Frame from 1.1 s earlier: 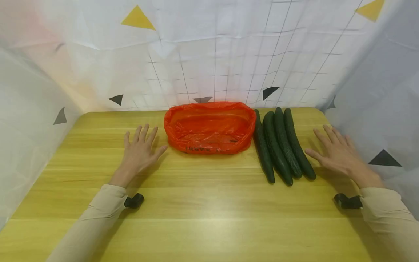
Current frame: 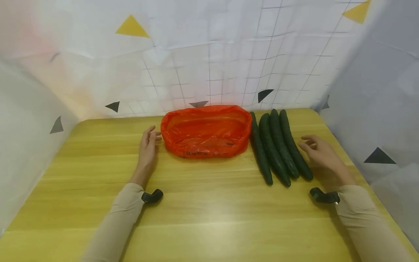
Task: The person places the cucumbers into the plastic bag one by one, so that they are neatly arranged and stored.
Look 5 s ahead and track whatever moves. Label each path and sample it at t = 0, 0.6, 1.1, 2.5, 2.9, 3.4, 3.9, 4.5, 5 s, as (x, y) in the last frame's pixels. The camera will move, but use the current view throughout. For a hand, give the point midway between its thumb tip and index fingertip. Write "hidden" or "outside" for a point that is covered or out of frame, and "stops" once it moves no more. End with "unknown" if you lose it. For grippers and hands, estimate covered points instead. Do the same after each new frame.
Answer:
long dark green cucumber: (291, 146) (291, 146) (291, 145) (299, 140) (303, 132) (309, 115) (311, 105) (311, 96) (305, 94)
left hand: (158, 129) (162, 121) (165, 122) (167, 124) stops
right hand: (305, 140) (294, 135) (292, 135) (304, 127) (311, 121) (315, 112) (315, 106) (310, 102) (304, 99)

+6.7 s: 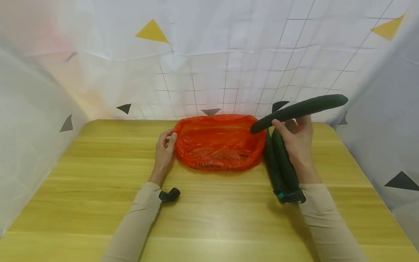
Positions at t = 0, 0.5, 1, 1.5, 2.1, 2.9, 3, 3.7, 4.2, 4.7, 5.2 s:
long dark green cucumber: (295, 111) (281, 116) (265, 119) (244, 126) (231, 129) (224, 133) stops
right hand: (285, 113) (273, 118) (261, 123) (248, 127) (236, 131) (228, 134) (227, 134) stops

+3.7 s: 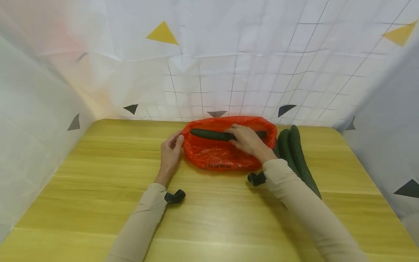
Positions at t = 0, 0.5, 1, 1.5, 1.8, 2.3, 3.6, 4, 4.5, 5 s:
right hand: (231, 137) (231, 136) (230, 136) (230, 136) (231, 136) (233, 136) (245, 138) (253, 138) (261, 139) (272, 141)

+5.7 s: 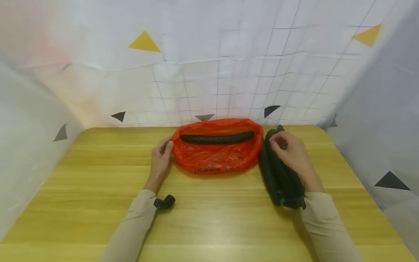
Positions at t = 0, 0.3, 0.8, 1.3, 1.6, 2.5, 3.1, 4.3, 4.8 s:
long dark green cucumber: (289, 169) (289, 169) (289, 169) (289, 169) (289, 169) (289, 169) (289, 164) (291, 162) (294, 157)
right hand: (277, 142) (284, 140) (295, 140) (293, 144) (291, 147) (289, 151) (289, 151) (292, 148) (297, 142)

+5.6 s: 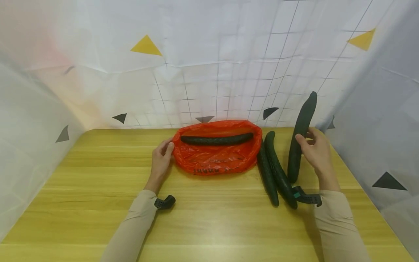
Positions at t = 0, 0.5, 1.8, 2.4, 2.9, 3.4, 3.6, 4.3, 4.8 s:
long dark green cucumber: (299, 137) (309, 126) (319, 113) (320, 109) (314, 110) (306, 106) (302, 106) (281, 107) (260, 111)
right hand: (306, 131) (313, 125) (317, 116) (318, 113) (313, 113) (300, 114) (295, 115) (275, 121) (260, 124)

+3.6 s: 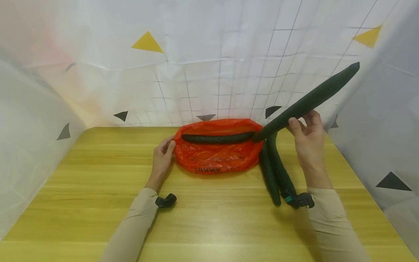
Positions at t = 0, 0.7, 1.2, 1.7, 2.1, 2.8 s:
long dark green cucumber: (305, 104) (284, 106) (262, 110) (250, 113) (243, 117) (233, 129)
right hand: (298, 114) (278, 119) (262, 123) (255, 125) (250, 127) (242, 135)

